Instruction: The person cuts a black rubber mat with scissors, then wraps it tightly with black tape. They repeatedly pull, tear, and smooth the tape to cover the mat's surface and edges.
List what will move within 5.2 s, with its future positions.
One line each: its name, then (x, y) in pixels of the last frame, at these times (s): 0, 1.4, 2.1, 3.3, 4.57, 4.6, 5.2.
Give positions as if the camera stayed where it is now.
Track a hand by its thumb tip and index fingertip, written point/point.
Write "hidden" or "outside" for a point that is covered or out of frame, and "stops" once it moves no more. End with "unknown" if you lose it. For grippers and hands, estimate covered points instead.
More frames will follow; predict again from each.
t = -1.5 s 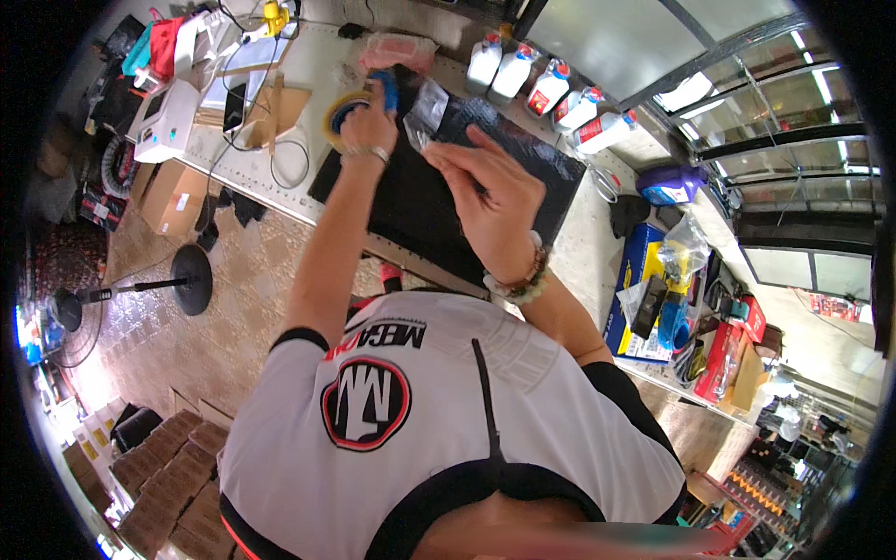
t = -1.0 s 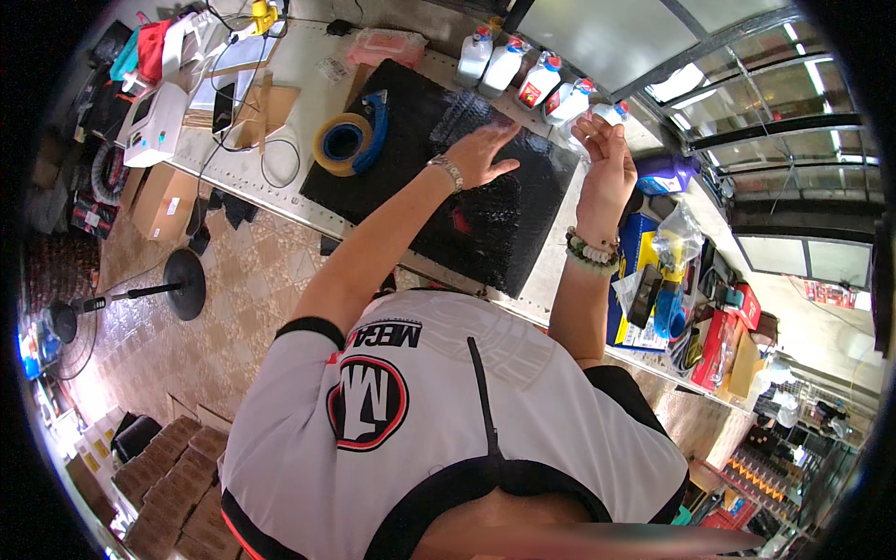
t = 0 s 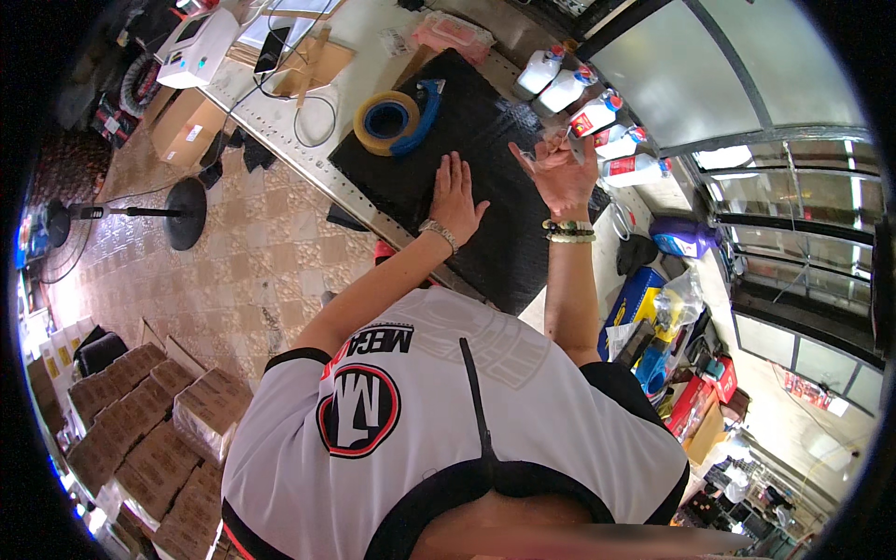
blue tape dispenser with tape roll: (396, 122) (396, 122) (396, 122) (410, 107) (414, 174) (409, 163) (397, 124)
strip of clear tape: (557, 148) (466, 142) (455, 142) (462, 137) hidden hidden hidden
strip of clear tape: hidden hidden hidden hidden (579, 161) (578, 153) (541, 134)
left hand: (479, 200)/(466, 163) (436, 181)/(420, 179) (422, 171)/(408, 176) (433, 123)/(422, 78) (410, 189)/(447, 142) (407, 178)/(441, 130) (467, 142)/(442, 91)
right hand: (592, 135)/(572, 139) (489, 128)/(502, 101) (478, 116)/(488, 112) (520, 81)/(524, 69) (594, 164)/(586, 160) (602, 159)/(594, 155) (567, 141)/(554, 172)

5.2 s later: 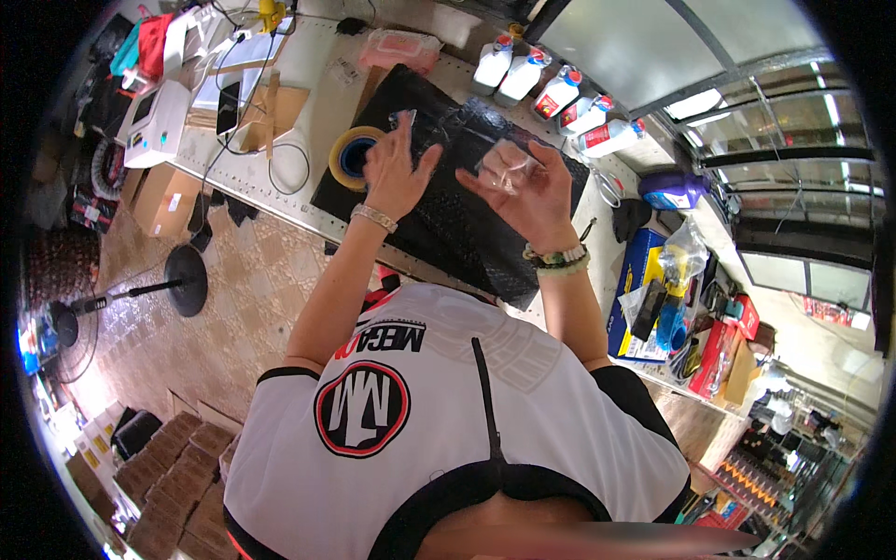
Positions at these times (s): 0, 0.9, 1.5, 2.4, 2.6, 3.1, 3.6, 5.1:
blue tape dispenser with tape roll: (367, 154) (368, 156) (368, 156) (368, 156) (368, 156) (367, 147) (462, 215) (391, 108)
strip of clear tape: (501, 161) (472, 111) (481, 105) (454, 119) (444, 136) (444, 136) (444, 136) hidden
left hand: (439, 155)/(402, 111) (440, 154)/(432, 150) (431, 145)/(433, 136) (441, 172)/(426, 150) (464, 182)/(451, 146) (403, 154)/(375, 111) (446, 219)/(455, 164) (409, 229)/(424, 219)
right hand: (534, 137)/(528, 172) (489, 98)/(492, 101) (506, 111)/(502, 109) (470, 99)/(477, 93) (462, 103)/(468, 93) (457, 74)/(459, 73) (506, 162)/(498, 163) (473, 178)/(470, 197)

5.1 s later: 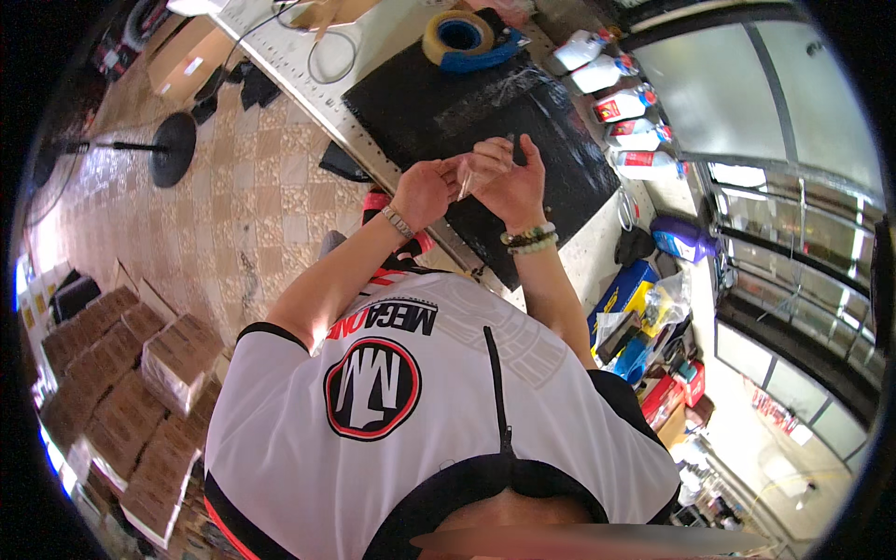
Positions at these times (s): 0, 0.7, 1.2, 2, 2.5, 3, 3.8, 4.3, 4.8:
blue tape dispenser with tape roll: (469, 42) (469, 42) (469, 42) (522, 74) (596, 269) (596, 269) (591, 265) (556, 290) (516, 193)
black bubble-wrapped flat package: (483, 140) (483, 140) (483, 140) (483, 140) (484, 145) (572, 105) (579, 106) stops
strip of clear tape: (469, 176) (458, 141) (453, 134) (429, 137) (429, 137) hidden hidden hidden hidden
left hand: (435, 161)/(455, 157) (427, 156)/(426, 155) (426, 149)/(413, 143) (304, 82)/(300, 78) (425, 27)/(428, 44) (424, 12)/(444, 10) (565, 282)/(610, 280) (544, 284)/(580, 279) (513, 206)/(552, 187)
right hand: (525, 137)/(516, 153) (473, 119)/(484, 116) (468, 116)/(492, 91) (488, 103)/(505, 81) (577, 233)/(592, 241) (653, 234)/(648, 222) (569, 314)/(575, 323) (572, 299)/(560, 291) (618, 297)/(619, 289)

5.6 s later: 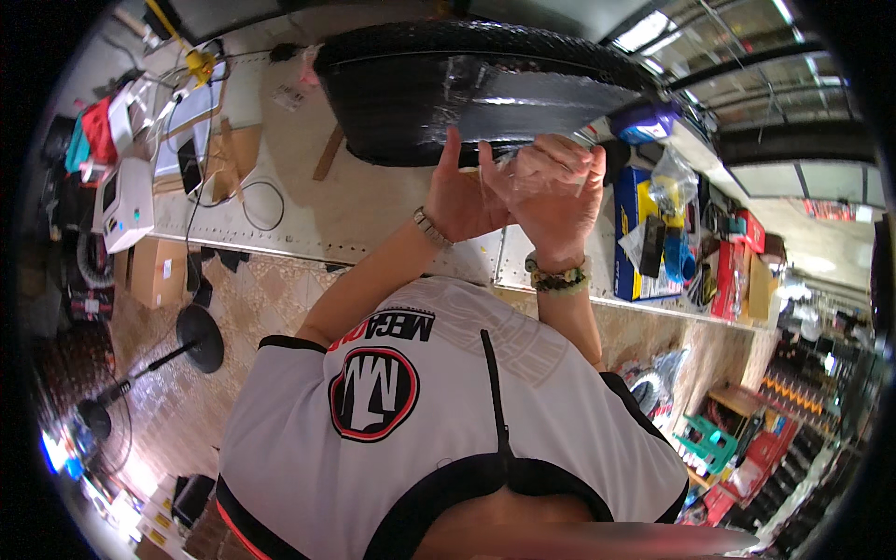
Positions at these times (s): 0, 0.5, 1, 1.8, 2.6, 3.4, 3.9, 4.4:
blue tape dispenser with tape roll: (476, 200) (478, 197) (478, 197) (478, 197) (478, 197) (496, 197) (506, 240) (455, 233)
strip of clear tape: (529, 175) (490, 157) (424, 83) (421, 55) (413, 61) hidden hidden hidden
left hand: (446, 133)/(532, 154) (453, 159)/(457, 147) (357, 94)/(343, 79) (363, 66)/(345, 55) (366, 63)/(364, 39) (511, 219)/(508, 175) (514, 252)/(506, 179) (476, 244)/(483, 194)
right hand: (604, 152)/(594, 171) (553, 111)/(553, 122) (495, 80)/(507, 72) (475, 60)/(498, 54) (472, 40)/(477, 29) (578, 175)/(585, 159) (528, 179)/(519, 180) (598, 158)/(588, 155)

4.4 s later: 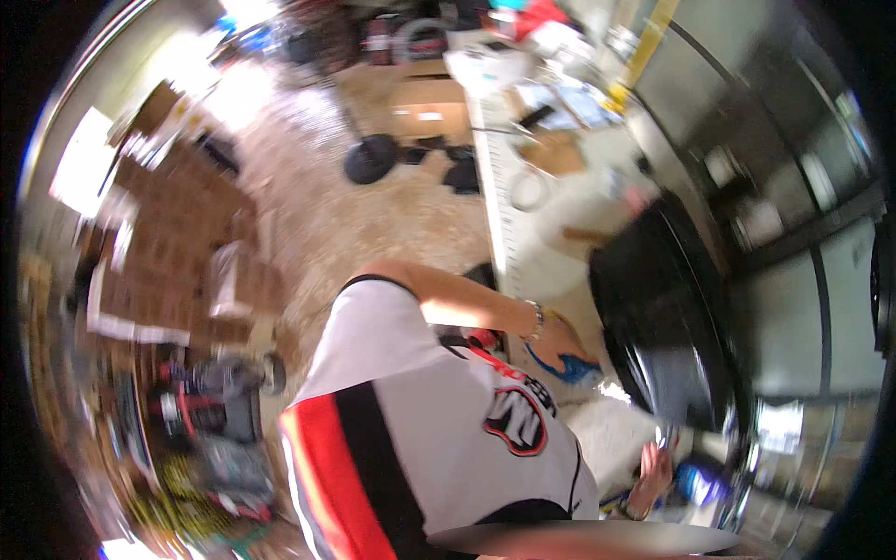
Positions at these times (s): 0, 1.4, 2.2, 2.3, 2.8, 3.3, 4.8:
blue tape dispenser with tape roll: (563, 356) (626, 385) (626, 385) (626, 385) (626, 385) (626, 385) (570, 347)
strip of clear tape: hidden (702, 450) (724, 378) (723, 378) (719, 372) (716, 369) hidden
left hand: (560, 375)/(602, 365) (664, 426)/(662, 428) (707, 338)/(714, 320) (708, 341)/(711, 323) (708, 338)/(706, 324) (713, 331)/(718, 328) (560, 353)/(599, 349)
right hand: (660, 451)/(658, 444) (729, 495)/(714, 489) (725, 409)/(747, 433) (728, 409)/(741, 427) (729, 402)/(727, 415) (742, 402)/(749, 412) (654, 432)/(645, 426)

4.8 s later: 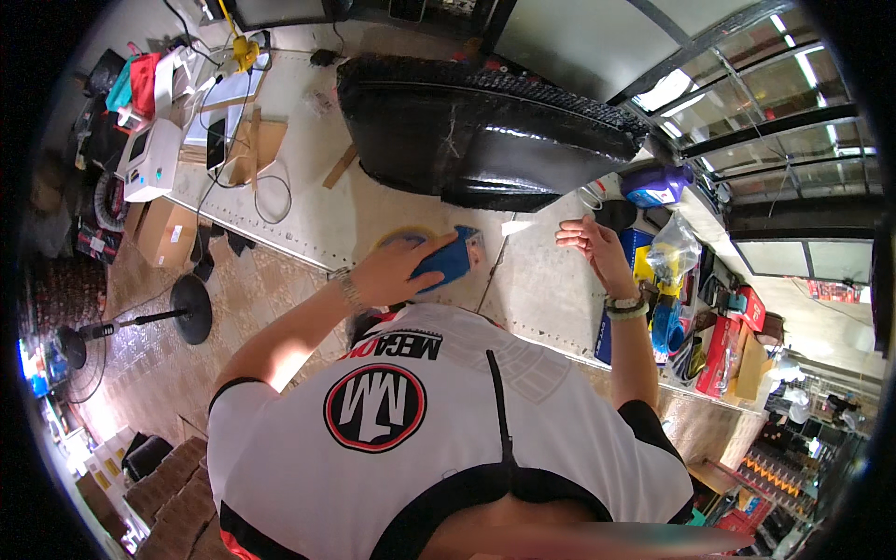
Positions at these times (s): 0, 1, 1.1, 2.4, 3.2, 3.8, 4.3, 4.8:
blue tape dispenser with tape roll: (434, 260) (442, 229) (442, 229) (442, 229) (504, 267) (541, 243) (565, 255) (565, 255)
black bubble-wrapped flat package: (483, 137) (483, 137) (483, 137) (489, 122) (502, 132) stops
strip of clear tape: (518, 228) (351, 118) (342, 115) (418, 93) hidden hidden hidden hidden
strip of clear tape: hidden hidden hidden hidden hidden hidden (622, 233) (675, 147)
left hand: (434, 275)/(454, 232) (334, 138)/(347, 133) (322, 129)/(334, 126) (428, 131)/(415, 86) (494, 285)/(513, 229) (542, 251)/(565, 216) (578, 212)/(585, 224) (666, 128)/(660, 123)
right hand: (575, 222)/(562, 224) (403, 55)/(381, 70) (388, 49)/(366, 62) (433, 93)/(443, 80) (541, 263)/(533, 255) (580, 262)/(579, 257) (668, 241)/(656, 240) (692, 159)/(685, 158)

